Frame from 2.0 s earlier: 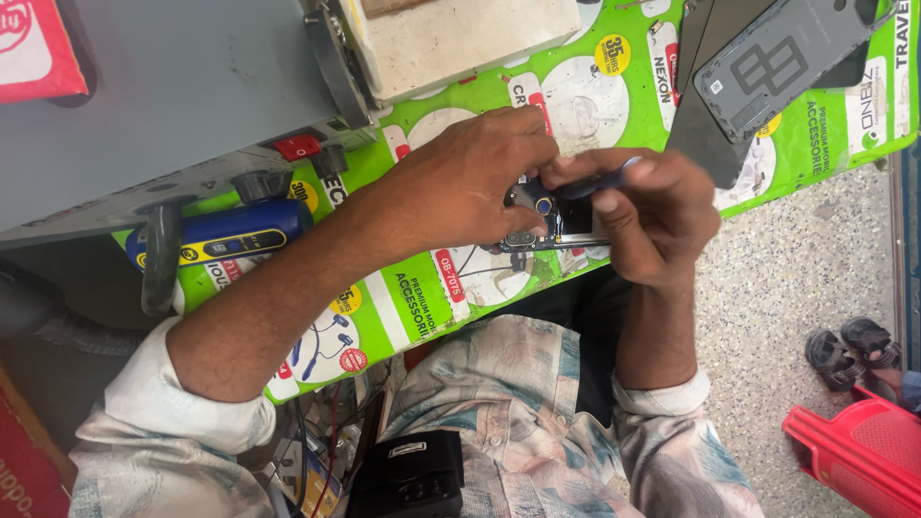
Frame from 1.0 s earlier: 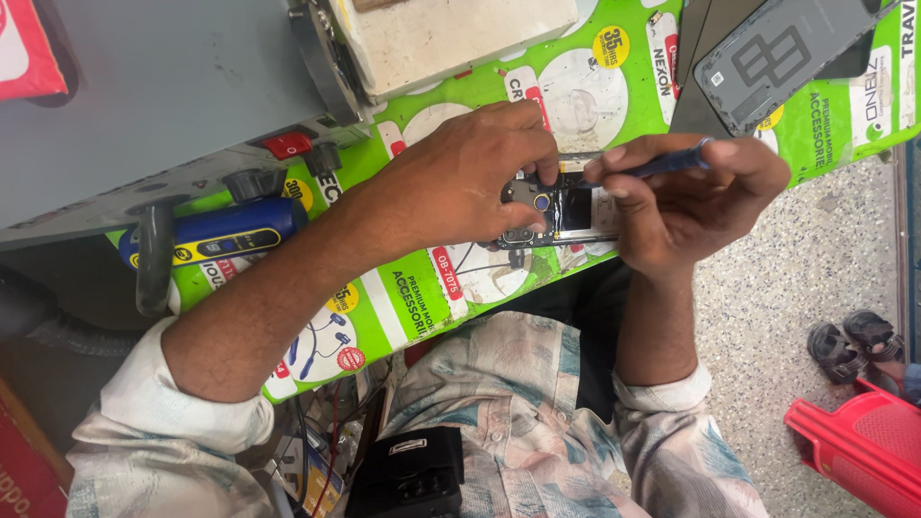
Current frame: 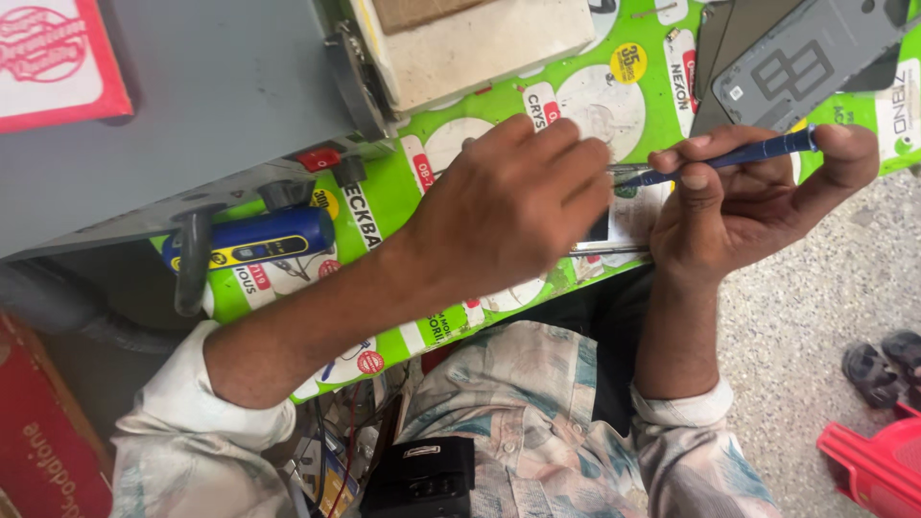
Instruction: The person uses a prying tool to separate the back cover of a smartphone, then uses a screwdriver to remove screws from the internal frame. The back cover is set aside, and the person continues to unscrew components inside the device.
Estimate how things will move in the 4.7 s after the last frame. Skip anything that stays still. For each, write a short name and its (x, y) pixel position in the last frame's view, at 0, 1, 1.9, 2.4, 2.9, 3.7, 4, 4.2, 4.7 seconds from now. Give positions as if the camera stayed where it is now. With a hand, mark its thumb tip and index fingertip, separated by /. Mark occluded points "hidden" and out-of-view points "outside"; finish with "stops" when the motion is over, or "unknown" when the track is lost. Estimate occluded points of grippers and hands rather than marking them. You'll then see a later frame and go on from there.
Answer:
blue precision screwdriver: (722, 160) (681, 162) (620, 165) (619, 173) (598, 177) (586, 184) (584, 179) (594, 183) (581, 187)
black smartphone with exposed internals: (622, 210) (622, 210) (592, 210) (593, 210) (587, 212) (586, 211) (593, 208) (592, 209) (604, 203)
left hand: (581, 203)/(575, 191) (552, 264)/(573, 208) (522, 236)/(544, 174) (528, 235)/(548, 174) (551, 198)/(585, 164) (574, 226)/(555, 161) (520, 223)/(531, 158) stops
right hand: (688, 165)/(808, 145) (651, 163)/(768, 144) (585, 167)/(676, 152) (578, 189)/(673, 169) (590, 191)/(654, 176) (593, 197)/(646, 171) (590, 201)/(632, 161) (572, 207)/(642, 161) (561, 211)/(631, 161)

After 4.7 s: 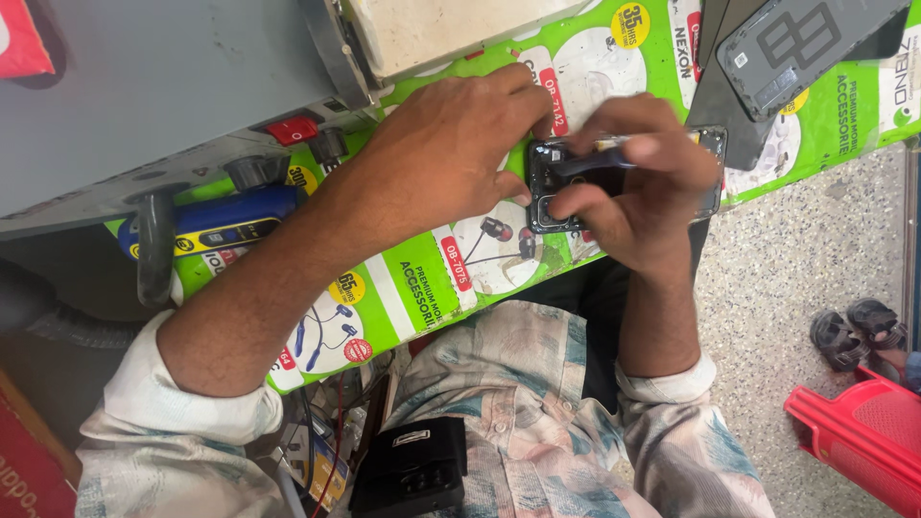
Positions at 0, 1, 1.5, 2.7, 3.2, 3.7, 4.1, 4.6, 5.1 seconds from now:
blue precision screwdriver: (590, 161) (593, 157) (655, 144) (588, 210) (600, 211) (611, 200) (611, 192) (575, 212) (565, 204)
left hand: (523, 201)/(531, 129) (523, 201)/(530, 131) (539, 196)/(538, 155) (302, 106)/(280, 104) (308, 105)/(283, 106) (321, 134)/(292, 136) (347, 120)/(310, 122) (525, 241)/(495, 210) (507, 214)/(502, 192)
right hand: (567, 188)/(648, 133) (571, 184)/(643, 141) (617, 148)/(746, 116) (556, 232)/(615, 199) (575, 214)/(637, 201) (594, 207)/(659, 191) (597, 210)/(662, 177) (569, 224)/(607, 208) (556, 215)/(594, 205)

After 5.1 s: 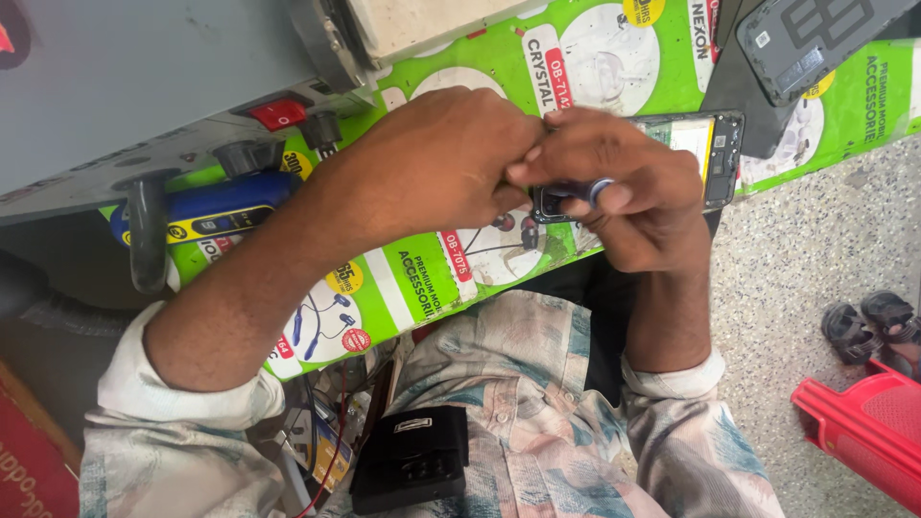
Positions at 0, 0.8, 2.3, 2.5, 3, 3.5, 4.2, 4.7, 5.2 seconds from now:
blue precision screwdriver: (574, 189) (580, 187) (666, 103) (665, 100) (632, 96) (613, 98) (659, 101) (656, 105) (626, 92)
black smartphone with exposed internals: (638, 158) (637, 156) (630, 173) (629, 170) (627, 170) (620, 172) (626, 170) (642, 166) (645, 168)
left hand: (513, 198)/(508, 175) (517, 194)/(500, 170) (517, 173)/(520, 159) (512, 173)/(516, 151) (507, 149)/(509, 134) (513, 143)/(513, 113) (522, 171)/(534, 169) (525, 176)/(516, 174) (538, 145)/(533, 141)
right hand: (564, 199)/(605, 190) (574, 206)/(622, 184) (660, 116)/(788, 24) (647, 113)/(778, 19) (632, 100)/outside (601, 106)/(679, 11) (691, 70)/outside (692, 66)/(740, 10) (627, 85)/(688, 9)

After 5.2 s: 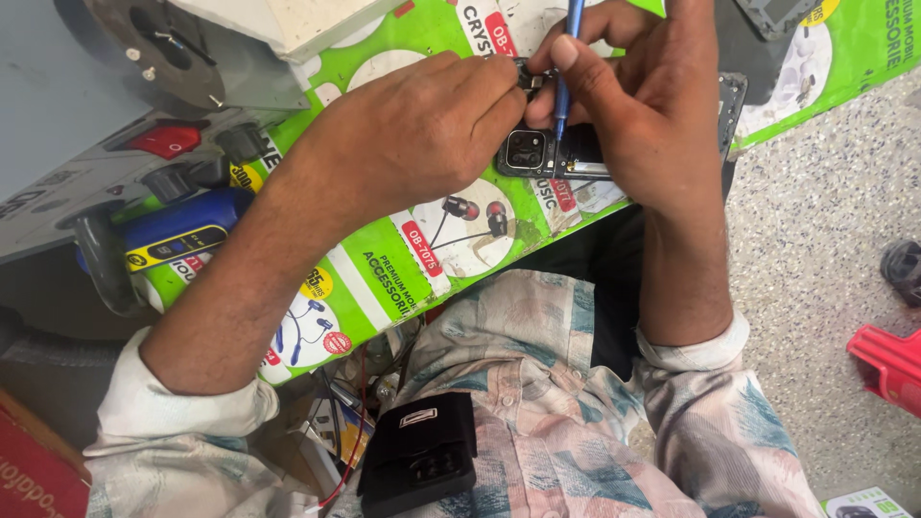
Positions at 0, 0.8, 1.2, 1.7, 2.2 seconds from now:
blue precision screwdriver: (570, 46) (608, 30) (622, 44) (615, 55) (567, 113)
black smartphone with exposed internals: (599, 127) (582, 129) (579, 130) (583, 127) (568, 136)
left hand: (484, 120)/(476, 116) (481, 94)/(471, 58) (508, 188)/(529, 2) (508, 178)/(545, 4) (511, 178)/(545, 7)
right hand: (566, 38)/outside (596, 36)/outside (590, 57)/outside (580, 79)/(686, 4) (545, 132)/(605, 88)

